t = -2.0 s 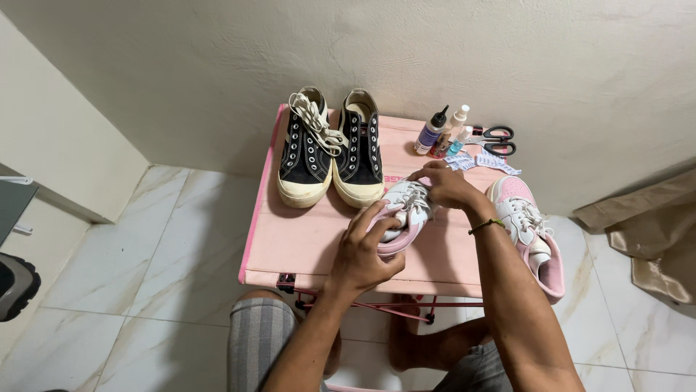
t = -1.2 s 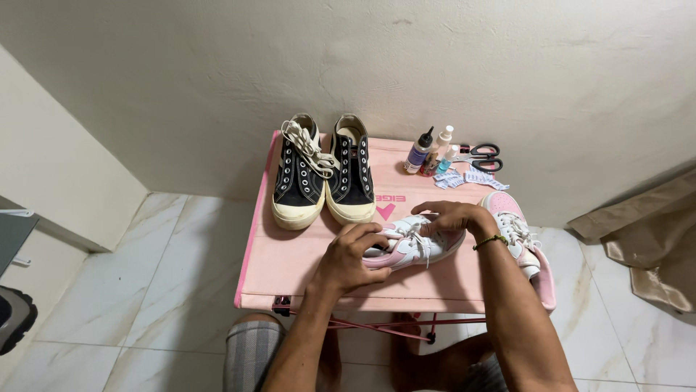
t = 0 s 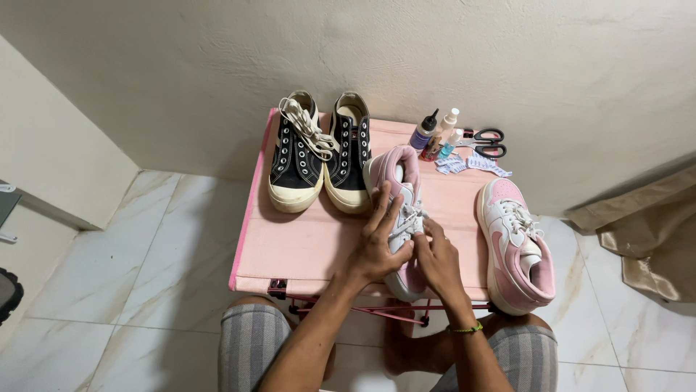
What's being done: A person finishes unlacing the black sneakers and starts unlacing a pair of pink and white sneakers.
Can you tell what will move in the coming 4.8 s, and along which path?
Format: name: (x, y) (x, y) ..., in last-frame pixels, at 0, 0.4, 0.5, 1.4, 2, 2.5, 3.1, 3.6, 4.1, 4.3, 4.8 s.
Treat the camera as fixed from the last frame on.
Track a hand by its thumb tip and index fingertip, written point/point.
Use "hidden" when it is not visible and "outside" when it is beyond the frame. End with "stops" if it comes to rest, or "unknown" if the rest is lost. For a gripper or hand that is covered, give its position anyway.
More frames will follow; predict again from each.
pink and white sneaker: (402, 221) (404, 234) (400, 235) stops
left hand: (411, 242)/(402, 196) (405, 250)/(405, 201) (401, 244)/(401, 199) (403, 218)/(398, 208) (401, 211)/(398, 200) (405, 215)/(402, 198) (397, 204)/(404, 200) stops
right hand: (417, 231)/(424, 220) (422, 220)/(431, 200) (415, 219)/(416, 208) (414, 213)/(411, 200) (406, 215)/(417, 195) (407, 210)/(415, 193) (408, 210)/(417, 197) (406, 207)/(408, 209) (410, 207)/(410, 206) (408, 208)/(407, 205) (406, 207)/(404, 204)

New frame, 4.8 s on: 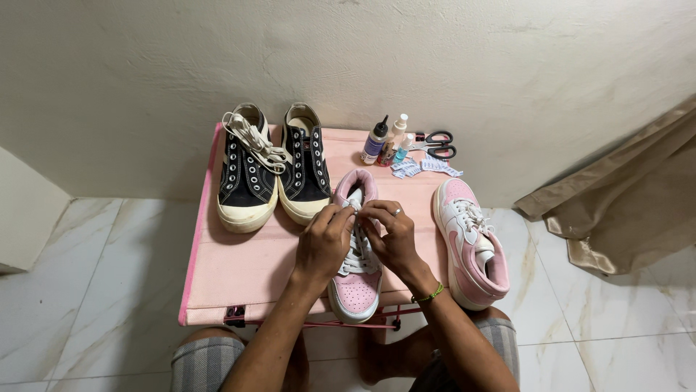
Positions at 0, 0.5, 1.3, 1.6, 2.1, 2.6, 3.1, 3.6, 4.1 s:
left hand: (353, 217)/(353, 209) (357, 219)/(354, 213) (342, 215)/(346, 213) (351, 217)/(352, 213) (340, 209)/(341, 213) (354, 223)/(358, 200) (351, 230)/(362, 199) (341, 218)/(338, 197) (338, 211)/(336, 197)

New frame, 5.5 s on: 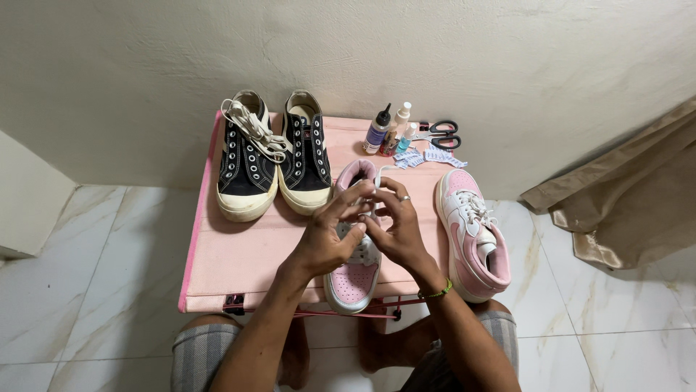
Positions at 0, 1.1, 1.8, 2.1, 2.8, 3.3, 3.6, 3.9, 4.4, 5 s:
left hand: (364, 226)/(375, 185) (343, 211)/(345, 202) (343, 216)/(349, 215) (330, 217)/(352, 218) (347, 223)/(356, 212) (339, 205)/(348, 198) (344, 206)/(348, 204) (353, 212)/(357, 194) (348, 202)/(344, 198) (337, 204)/(353, 191)
right hand: (360, 216)/(365, 193) (384, 201)/(379, 182) (372, 210)/(371, 192) (373, 203)/(366, 190) (365, 231)/(365, 197) (380, 212)/(380, 203) (393, 195)/(389, 199) (370, 209)/(376, 206) (365, 215)/(366, 204) (374, 209)/(377, 202)

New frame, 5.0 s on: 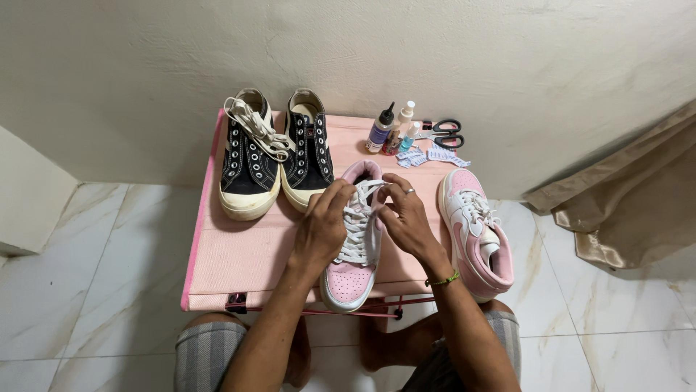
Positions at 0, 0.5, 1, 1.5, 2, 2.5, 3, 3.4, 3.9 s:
left hand: (340, 202)/(356, 190) (339, 204)/(355, 193) (341, 211)/(359, 190) (363, 235)/(352, 185) (367, 230)/(347, 185) (360, 227)/(355, 192) stops
right hand: (377, 208)/(380, 201) (377, 202)/(383, 198) (373, 200)/(376, 192) (367, 206)/(370, 204) (371, 209)/(371, 214) (353, 226)/(354, 226) (367, 216)/(367, 217) (360, 223)/(357, 224) (360, 223)/(360, 225)

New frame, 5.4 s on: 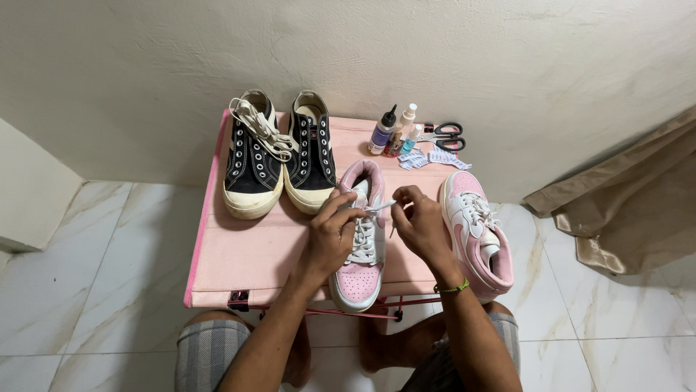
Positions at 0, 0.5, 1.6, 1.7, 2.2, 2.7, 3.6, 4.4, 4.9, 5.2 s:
left hand: (353, 217)/(365, 214) (357, 219)/(361, 198) (363, 213)/(363, 185) (361, 213)/(370, 190) (362, 211)/(364, 189) (363, 213)/(361, 182) (370, 232)/(359, 192) (368, 224)/(366, 207) stops
right hand: (395, 204)/(395, 198) (407, 196)/(403, 173) (374, 212)/(374, 218) (378, 213)/(376, 219) (381, 214)/(380, 219) (371, 213)/(375, 214) (384, 216)/(383, 219) (385, 207)/(385, 211) (378, 209)/(378, 210) (381, 210)/(380, 215)

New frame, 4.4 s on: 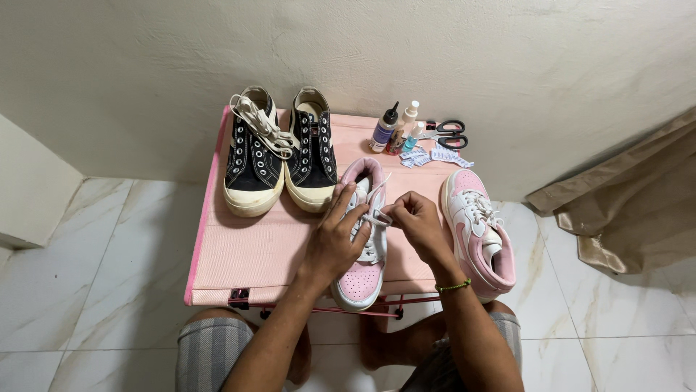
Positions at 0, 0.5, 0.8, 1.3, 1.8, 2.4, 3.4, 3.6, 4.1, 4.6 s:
white shoelace of the pink sneaker: (371, 222) (370, 225) (371, 223) (370, 224) (371, 224) (368, 213) (355, 225) stops
left hand: (369, 223)/(368, 205) (370, 220)/(366, 205) (371, 220)/(367, 204) (371, 220)/(366, 205) (369, 218)/(366, 204) (361, 221)/(362, 197) (355, 242)/(362, 192) (353, 238)/(361, 191) (354, 235)/(362, 192) (361, 229)/(354, 198)
right hand: (387, 206)/(387, 209) (379, 208)/(379, 209) (383, 209)/(382, 214) (381, 215)/(380, 216) (390, 206)/(389, 213) (412, 183)/(415, 154) (356, 220)/(359, 212) (359, 222)/(358, 221) (361, 221)/(364, 221) (365, 219)/(366, 221)

